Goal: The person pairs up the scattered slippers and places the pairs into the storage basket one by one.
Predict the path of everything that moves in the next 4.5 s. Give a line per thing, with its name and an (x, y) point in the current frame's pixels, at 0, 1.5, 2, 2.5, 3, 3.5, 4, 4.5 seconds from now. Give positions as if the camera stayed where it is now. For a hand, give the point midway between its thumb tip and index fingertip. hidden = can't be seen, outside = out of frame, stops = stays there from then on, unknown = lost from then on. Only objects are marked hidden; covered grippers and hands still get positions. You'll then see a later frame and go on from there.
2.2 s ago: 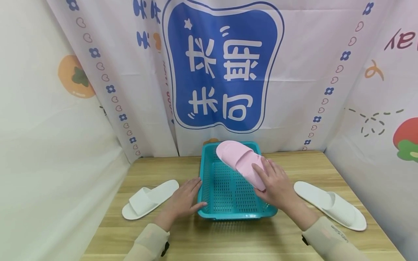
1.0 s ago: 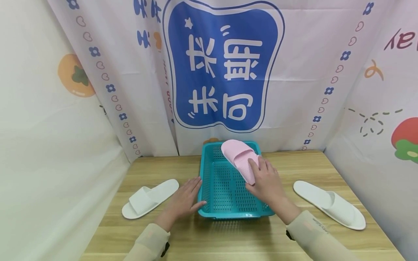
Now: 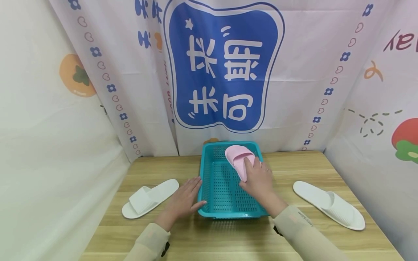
nested pair of pink slippers: (246, 168) (244, 173) (244, 176) (246, 178) (246, 179) (245, 181) stops

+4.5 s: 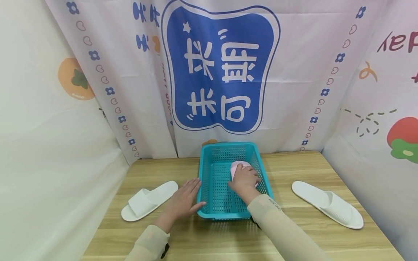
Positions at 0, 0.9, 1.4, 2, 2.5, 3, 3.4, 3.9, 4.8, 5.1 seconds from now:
right hand: (229, 174) (229, 170) (231, 167) (233, 164) (237, 161) (244, 160) (253, 163) (266, 167) (283, 174) (289, 180)

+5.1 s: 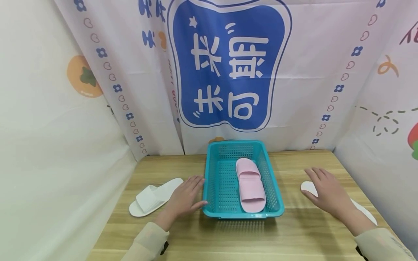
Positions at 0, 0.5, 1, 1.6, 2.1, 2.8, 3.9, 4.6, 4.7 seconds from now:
left hand: (200, 190) (189, 188) (178, 187) (167, 189) (160, 190) (154, 192) (152, 193) stops
right hand: (298, 181) (308, 188) (322, 193) (332, 201) (335, 205) (339, 209) (336, 208) stops

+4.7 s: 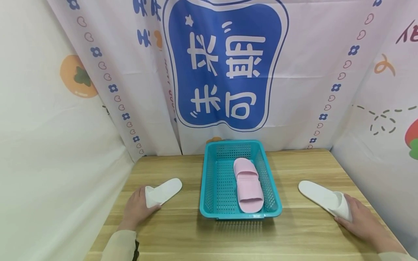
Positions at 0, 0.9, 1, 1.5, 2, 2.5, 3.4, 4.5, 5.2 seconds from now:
white slipper: (155, 196) (154, 196) (154, 196) (154, 196) (154, 195) (154, 191) (156, 183) (164, 177) (170, 174)
white slipper: (336, 204) (335, 204) (335, 204) (335, 203) (337, 199) (338, 195) (339, 187) (334, 180) (329, 176)
left hand: (147, 195) (146, 196) (146, 196) (146, 196) (146, 195) (146, 192) (148, 185) (156, 178) (161, 175)
right hand: (333, 206) (333, 206) (333, 205) (333, 205) (335, 202) (336, 199) (337, 190) (336, 185) (330, 182)

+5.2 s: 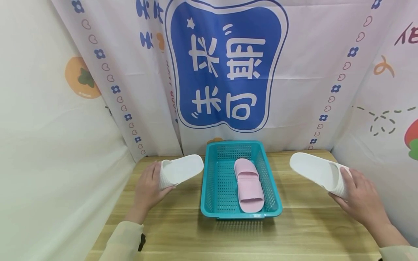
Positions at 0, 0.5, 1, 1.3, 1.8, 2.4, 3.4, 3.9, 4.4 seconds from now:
white slipper: (171, 173) (176, 172) (181, 170) (182, 170) (187, 169) (192, 168) (202, 170) (205, 170) (209, 170)
white slipper: (329, 176) (324, 174) (319, 172) (316, 172) (312, 170) (307, 168) (295, 167) (290, 168) (286, 168)
left hand: (163, 175) (166, 174) (171, 173) (173, 173) (176, 171) (181, 171) (192, 173) (196, 173) (199, 173)
right hand: (330, 182) (324, 180) (320, 179) (318, 178) (314, 176) (309, 174) (298, 174) (294, 174) (289, 175)

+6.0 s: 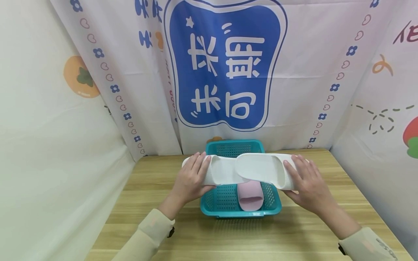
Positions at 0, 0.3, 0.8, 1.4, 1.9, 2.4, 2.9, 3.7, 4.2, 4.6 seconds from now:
white slipper: (217, 170) (218, 170) (220, 171) (222, 171) (223, 171) (224, 171) (226, 172) (227, 172) (229, 172) hidden
white slipper: (274, 170) (271, 170) (267, 172) (263, 173) (261, 173) (259, 173) (257, 173) (253, 174) (252, 175) (250, 174)
right hand: (278, 175) (276, 176) (272, 177) (268, 178) (266, 178) (263, 179) (261, 179) (259, 179) (257, 179) (254, 180)

